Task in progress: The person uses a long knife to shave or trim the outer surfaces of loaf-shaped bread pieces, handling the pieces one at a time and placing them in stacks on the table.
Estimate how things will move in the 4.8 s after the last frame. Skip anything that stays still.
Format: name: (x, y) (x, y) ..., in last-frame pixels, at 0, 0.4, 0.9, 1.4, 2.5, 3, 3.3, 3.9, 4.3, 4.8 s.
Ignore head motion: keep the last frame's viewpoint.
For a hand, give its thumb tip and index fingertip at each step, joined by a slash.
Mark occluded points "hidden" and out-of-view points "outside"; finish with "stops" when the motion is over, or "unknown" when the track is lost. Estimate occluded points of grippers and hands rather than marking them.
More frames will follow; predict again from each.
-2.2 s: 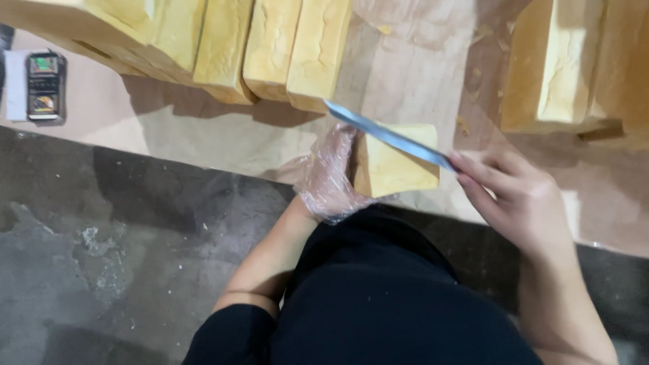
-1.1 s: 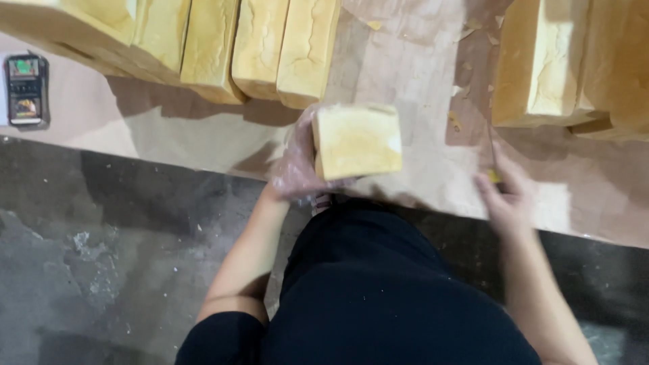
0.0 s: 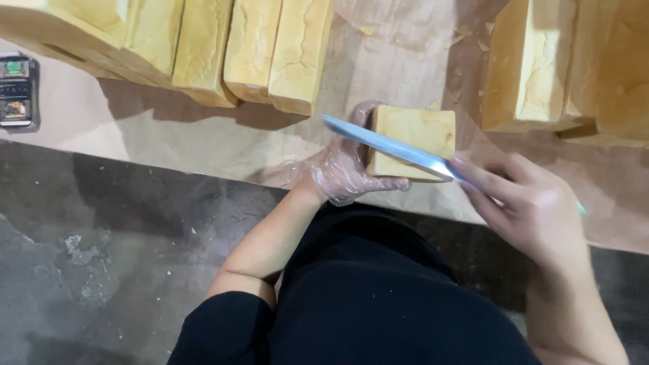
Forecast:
long knife with green handle: (416, 157) (398, 143) (515, 142) (478, 131) (436, 140) (420, 125) (421, 85) (397, 183) (445, 190) (447, 223)
golden bread loaf: (412, 144) (415, 145) (411, 144) (409, 146) (411, 138) (428, 150) (357, 180) (350, 168) (347, 170) (333, 170)
left hand: (407, 188)/(385, 103) (405, 190)/(387, 107) (403, 188)/(387, 109) (400, 190)/(387, 110) (401, 180)/(387, 101) (412, 195)/(407, 106) (400, 169)/(407, 127) (336, 201)/(319, 139) (338, 205)/(322, 143) (361, 225)/(382, 195)
right hand: (465, 183)/(453, 159) (466, 172)/(456, 151) (531, 178)/(532, 156) (513, 168)/(514, 151) (485, 173)/(482, 151) (454, 166)/(464, 123) (428, 140)/(425, 132) (437, 213)/(427, 196) (478, 224)/(474, 208) (489, 255)/(476, 230)

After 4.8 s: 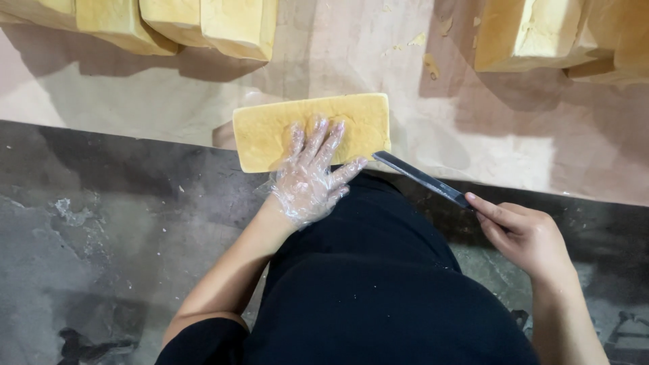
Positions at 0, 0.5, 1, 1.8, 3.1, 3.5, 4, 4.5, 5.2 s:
long knife with green handle: (438, 187) (428, 188) (411, 106) (415, 47) (463, 108) (423, 77) (342, 147) (319, 152) (400, 48)
golden bread loaf: (311, 132) (293, 130) (271, 125) (290, 122) (294, 117) (290, 106) (269, 123) (240, 140) (274, 128)
left hand: (345, 192)/(367, 159) (343, 191)/(362, 155) (254, 148)/(241, 142) (290, 155)/(244, 102) (300, 151)/(252, 109) (291, 146)/(247, 105) (295, 163)/(234, 115) (288, 172)/(251, 133) (278, 151)/(241, 110)
right hand: (480, 220)/(468, 194) (474, 221)/(459, 195) (426, 147)/(430, 129) (398, 90)/(397, 78) (481, 147)/(478, 127) (432, 119)/(430, 102) (389, 165)/(375, 144) (368, 171)/(347, 150) (390, 87)/(391, 64)

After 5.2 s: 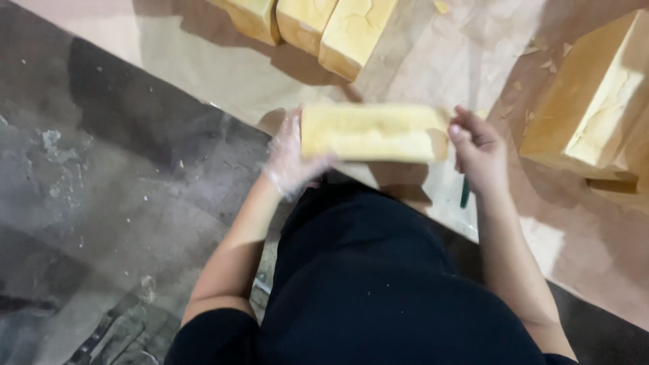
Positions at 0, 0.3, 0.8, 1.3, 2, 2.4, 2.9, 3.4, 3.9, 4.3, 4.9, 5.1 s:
long knife with green handle: (474, 101) (479, 93) (456, 97) (481, 101) (481, 101) (481, 101) (481, 101) (481, 101) (471, 85) (505, 109) (535, 142) (478, 150)
golden bread loaf: (375, 133) (375, 138) (365, 117) outside outside outside outside stops
golden bread loaf: (588, 101) (588, 101) (588, 101) (588, 101) (588, 101) (588, 101) (601, 48) (598, 67) (394, 113) (415, 108) (432, 119) (431, 116)
left hand: (335, 153)/(309, 105) (336, 154)/(306, 108) (331, 167)/(299, 104) outside outside outside (216, 25)/(181, 7) (309, 134)/(293, 111) (435, 172)/(473, 115) (407, 151)/(423, 55) (424, 157)/(431, 72) (421, 156)/(432, 71)
right hand: (451, 131)/(456, 112) (459, 128)/(453, 115) (446, 133)/(453, 114) outside (320, 9)/outside (365, 30)/outside (545, 87)/(630, 70) (581, 110)/(604, 80) (479, 139)/(495, 112) (526, 181)/(537, 153) (558, 201)/(562, 177) (527, 206)/(534, 183)

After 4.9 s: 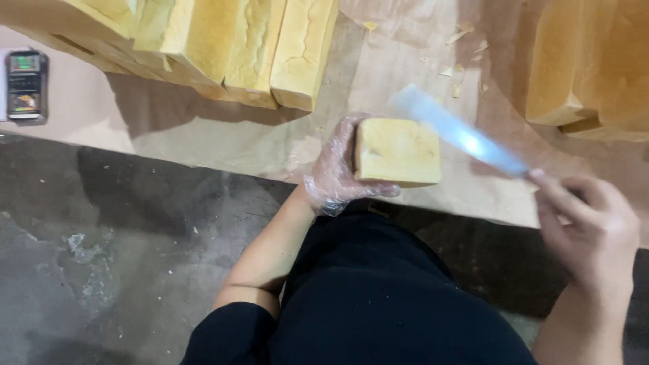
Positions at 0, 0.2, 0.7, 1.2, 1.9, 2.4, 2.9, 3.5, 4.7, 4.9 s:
long knife with green handle: (487, 152) (442, 171) (531, 143) (497, 105) (438, 160) (435, 183) (455, 172) (535, 130) (420, 169) (417, 188)
golden bread loaf: (398, 152) (397, 149) (392, 146) (377, 163) (405, 152) (410, 154) (404, 149) (405, 141) (353, 147) (353, 147)
left hand: (396, 192)/(378, 121) (394, 192)/(378, 120) (392, 189)/(373, 117) (326, 200)/(322, 141) (396, 194)/(387, 117) (399, 195)/(387, 117) (395, 191)/(384, 115) (396, 169)/(392, 92) (346, 206)/(344, 167) (348, 207)/(345, 167)
right hand: (531, 194)/(523, 174) (506, 206)/(501, 186) (547, 188)/(551, 172) (457, 160)/(455, 142) (488, 194)/(482, 169) (485, 206)/(475, 181) (500, 204)/(496, 182) (524, 192)/(533, 171) (453, 190)/(445, 168) (455, 215)/(443, 190)

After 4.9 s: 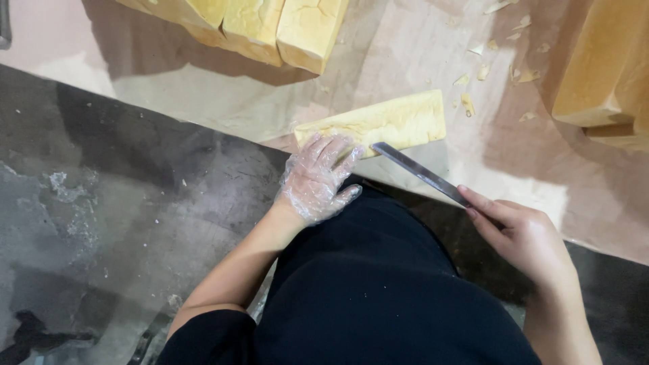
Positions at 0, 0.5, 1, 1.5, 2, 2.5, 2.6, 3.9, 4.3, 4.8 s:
long knife with green handle: (436, 182) (436, 185) (424, 140) (458, 100) (435, 84) (424, 159) (422, 160) (490, 120) stops
golden bread loaf: (371, 127) (366, 124) (383, 119) (370, 128) (355, 136) (354, 137) (355, 136) outside outside outside
left hand: (356, 192)/(359, 148) (362, 196)/(368, 150) (344, 171)/(335, 112) (333, 165)/(288, 102) (324, 187)/(290, 114) (370, 177)/(350, 121) (371, 173)/(353, 118) (269, 26)/(240, 32) (230, 29)/outside (380, 158)/(383, 117)
right hand: (471, 216)/(462, 187) (475, 215)/(467, 188) (450, 175)/(444, 153) (462, 145)/(469, 122) (438, 121)/(437, 99) (454, 190)/(446, 166) (453, 192)/(443, 166) outside (352, 14)/outside (626, 123)/outside

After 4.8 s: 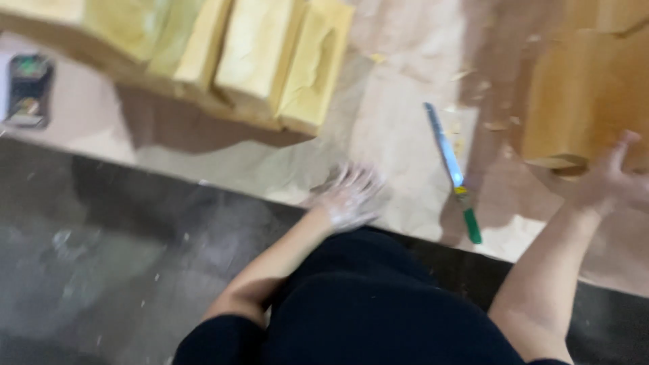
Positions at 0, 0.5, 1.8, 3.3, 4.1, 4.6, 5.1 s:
long knife with green handle: (453, 170) (453, 170) (384, 197) (467, 140) (435, 213) (413, 184) (508, 185)
browner golden bread loaf: (619, 91) (573, 115) (386, 190) (377, 191) (412, 194) (424, 207) (424, 200)
left hand: (371, 211)/(370, 176) (371, 194)/(361, 157) (380, 230)/(360, 156) (355, 220)/(336, 144) (411, 226)/(394, 155) (418, 238)/(405, 164) (414, 232)/(400, 163)
right hand: (581, 167)/(615, 152) (522, 171)/(549, 157) (440, 221)/(426, 203) (450, 175)/(449, 157) (466, 226)/(456, 207) (464, 204)/(456, 186) (526, 216)/(527, 199)

